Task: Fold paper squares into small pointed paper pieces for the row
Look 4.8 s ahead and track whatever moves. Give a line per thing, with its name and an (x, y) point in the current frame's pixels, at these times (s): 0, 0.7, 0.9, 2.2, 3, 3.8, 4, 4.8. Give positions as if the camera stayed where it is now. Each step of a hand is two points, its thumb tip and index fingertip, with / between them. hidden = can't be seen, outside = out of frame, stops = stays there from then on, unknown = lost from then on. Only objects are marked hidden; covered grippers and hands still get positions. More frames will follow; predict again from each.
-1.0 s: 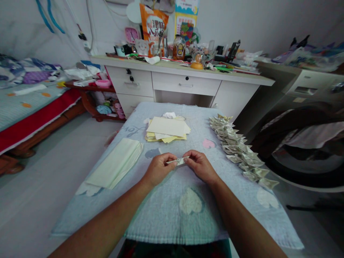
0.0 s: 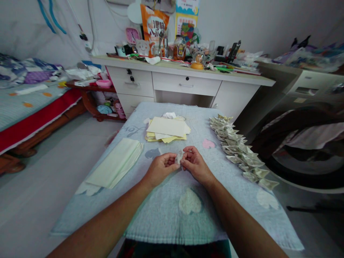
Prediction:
small pointed folded paper piece: (180, 157) (179, 157) (179, 158) (179, 161) (180, 162) (180, 165) (178, 166) (175, 170)
right hand: (180, 161)/(185, 152) (178, 162)/(183, 159) (178, 163)/(182, 159) (180, 166)/(182, 163) (178, 168)/(183, 164) (178, 171)/(181, 166) (178, 172)/(180, 167) (180, 172)/(177, 170)

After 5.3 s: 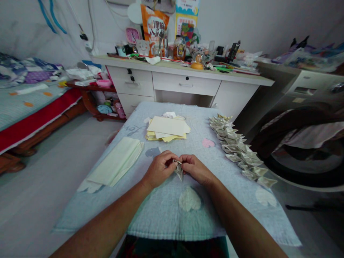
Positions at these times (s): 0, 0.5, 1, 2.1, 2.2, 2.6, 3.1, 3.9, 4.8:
small pointed folded paper piece: (178, 169) (178, 167) (173, 159) (233, 132) (232, 132) (230, 136) hidden hidden hidden
left hand: (177, 163)/(180, 162) (176, 160)/(176, 159) (170, 153)/(170, 154) (173, 159)/(173, 155) (173, 159)/(173, 155) (174, 160)/(174, 158) (166, 152)/(166, 151) (161, 146)/(157, 135) (163, 147)/(159, 134)
right hand: (181, 169)/(179, 169) (180, 168)/(178, 161) (181, 166)/(177, 165) (232, 139)/(229, 140) (232, 139)/(230, 142) (228, 139)/(227, 141) (179, 143)/(178, 143) (162, 137)/(162, 137) (166, 131)/(166, 131)

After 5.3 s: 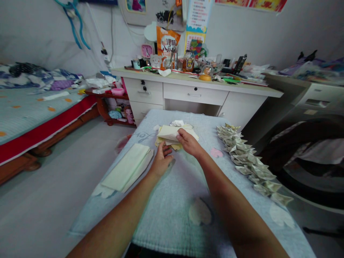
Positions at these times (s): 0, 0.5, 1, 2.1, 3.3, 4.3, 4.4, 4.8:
cream paper sheet with printed side: (174, 133) (175, 144) (187, 152) (187, 162) (188, 165) (188, 165) (188, 165) (189, 169)
left hand: (173, 156)/(166, 141) (173, 155)/(160, 140) (176, 159)/(177, 153) (178, 164)/(179, 160) (180, 171)/(180, 152) (188, 178)/(194, 172) (189, 180)/(194, 173) (190, 182)/(195, 178)
right hand: (177, 136)/(178, 138) (185, 145)/(186, 148) (204, 155)/(205, 148) (198, 173)/(194, 166) (199, 169)/(200, 155) (199, 169)/(200, 155) (199, 169)/(200, 155) (201, 170)/(202, 157)

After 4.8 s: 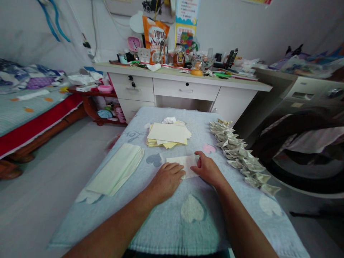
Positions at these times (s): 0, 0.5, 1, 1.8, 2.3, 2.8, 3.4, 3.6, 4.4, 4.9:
left hand: (182, 180)/(187, 175) (182, 173)/(185, 174) (175, 162)/(169, 150) (170, 158)/(169, 161) (169, 157)/(168, 162) (169, 158)/(168, 163) (169, 162)/(168, 161) (169, 161)/(170, 155) (171, 178)/(175, 166) (164, 179)/(174, 167)
right hand: (193, 167)/(194, 154) (190, 162)/(192, 156) (191, 160)/(191, 155) (191, 160)/(191, 164) (191, 160)/(191, 164) (189, 160)/(190, 164) (188, 161)/(187, 161) (188, 161)/(188, 159) (175, 178)/(183, 168) (180, 179)/(184, 160)

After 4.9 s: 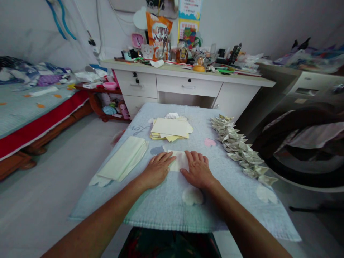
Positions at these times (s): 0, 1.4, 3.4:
long pale green paper sheets: (122, 158) (122, 158) (116, 143)
left hand: (167, 169)/(176, 158) (155, 163)/(165, 154) (111, 143)/(113, 140)
right hand: (182, 169)/(185, 152) (180, 173)/(178, 162) (180, 173)/(178, 162)

